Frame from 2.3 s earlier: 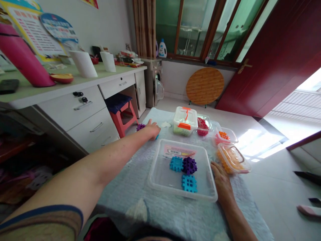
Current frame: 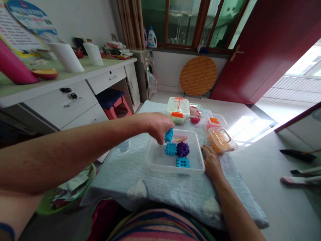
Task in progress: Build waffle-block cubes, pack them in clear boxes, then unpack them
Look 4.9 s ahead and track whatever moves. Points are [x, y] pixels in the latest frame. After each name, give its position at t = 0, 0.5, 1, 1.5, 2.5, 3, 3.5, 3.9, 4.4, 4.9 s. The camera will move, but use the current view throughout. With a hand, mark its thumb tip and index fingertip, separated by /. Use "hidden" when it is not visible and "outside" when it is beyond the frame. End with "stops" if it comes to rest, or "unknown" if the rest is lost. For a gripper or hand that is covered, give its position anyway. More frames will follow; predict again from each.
light blue waffle-block stack: [169, 136] [172, 159] [172, 161] [173, 162] [170, 162] stops
magenta-purple waffle-block stack: [136, 119] [136, 119] [136, 119] [136, 119] [136, 119] [136, 119] [138, 120] [138, 120] [139, 120] [140, 111]
left hand: [160, 141]/[165, 136] [165, 164]/[170, 158] [167, 166]/[171, 159] [164, 164]/[162, 171] [168, 152]/[171, 153] [136, 122]/[143, 112] [134, 127]/[139, 120] [134, 127]/[138, 122] [134, 127]/[138, 122] [137, 119]/[140, 113]

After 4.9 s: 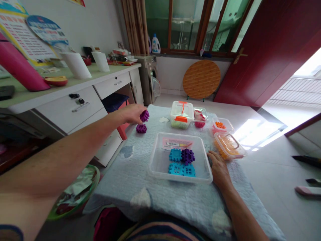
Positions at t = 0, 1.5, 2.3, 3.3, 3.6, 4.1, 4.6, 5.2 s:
magenta-purple waffle-block stack: [144, 116] hidden hidden hidden hidden hidden [163, 158] [163, 159]
left hand: [141, 124]/[145, 118] [166, 162]/[168, 157] [169, 151]/[168, 152] [173, 155]/[172, 157] [170, 155]/[170, 155] [166, 157]/[168, 157] [168, 159]/[175, 156] [174, 159]/[174, 159]

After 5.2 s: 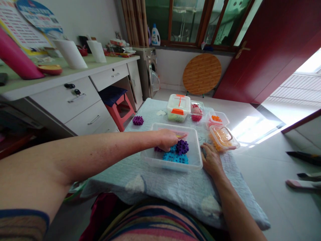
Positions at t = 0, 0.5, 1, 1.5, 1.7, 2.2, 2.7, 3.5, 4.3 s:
left hand: [168, 148]/[168, 149] [169, 148]/[170, 147] [163, 145]/[167, 143] [160, 145]/[162, 146] [160, 143]/[162, 143] [163, 148]/[167, 152] [167, 146]/[174, 147] [135, 126]/[140, 121] [135, 123]/[140, 119]

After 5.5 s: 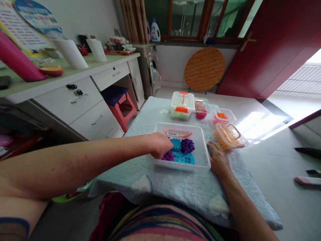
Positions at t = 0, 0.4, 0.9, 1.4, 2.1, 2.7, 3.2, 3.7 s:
left hand: [160, 157]/[165, 154] [164, 156]/[164, 157] [162, 154]/[163, 155] [164, 155]/[165, 159] [156, 129]/[158, 130] [160, 136]/[162, 137] stops

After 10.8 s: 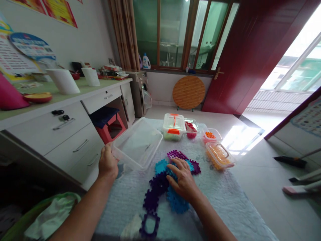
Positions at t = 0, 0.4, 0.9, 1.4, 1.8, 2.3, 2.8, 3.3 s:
large clear plastic box: hidden [138, 142] [139, 141] [145, 123] [146, 116] stops
dark violet waffle-block stack: [155, 192] [155, 192] [155, 192] [155, 192] [155, 192] [155, 192] [155, 192] [160, 183]
light blue waffle-block stack: [163, 168] [171, 171] [171, 171] [171, 171] [171, 171] [171, 171] [171, 171] [175, 169]
right hand: [170, 176]/[167, 167] [185, 163]/[185, 156] [189, 162]/[189, 157] stops

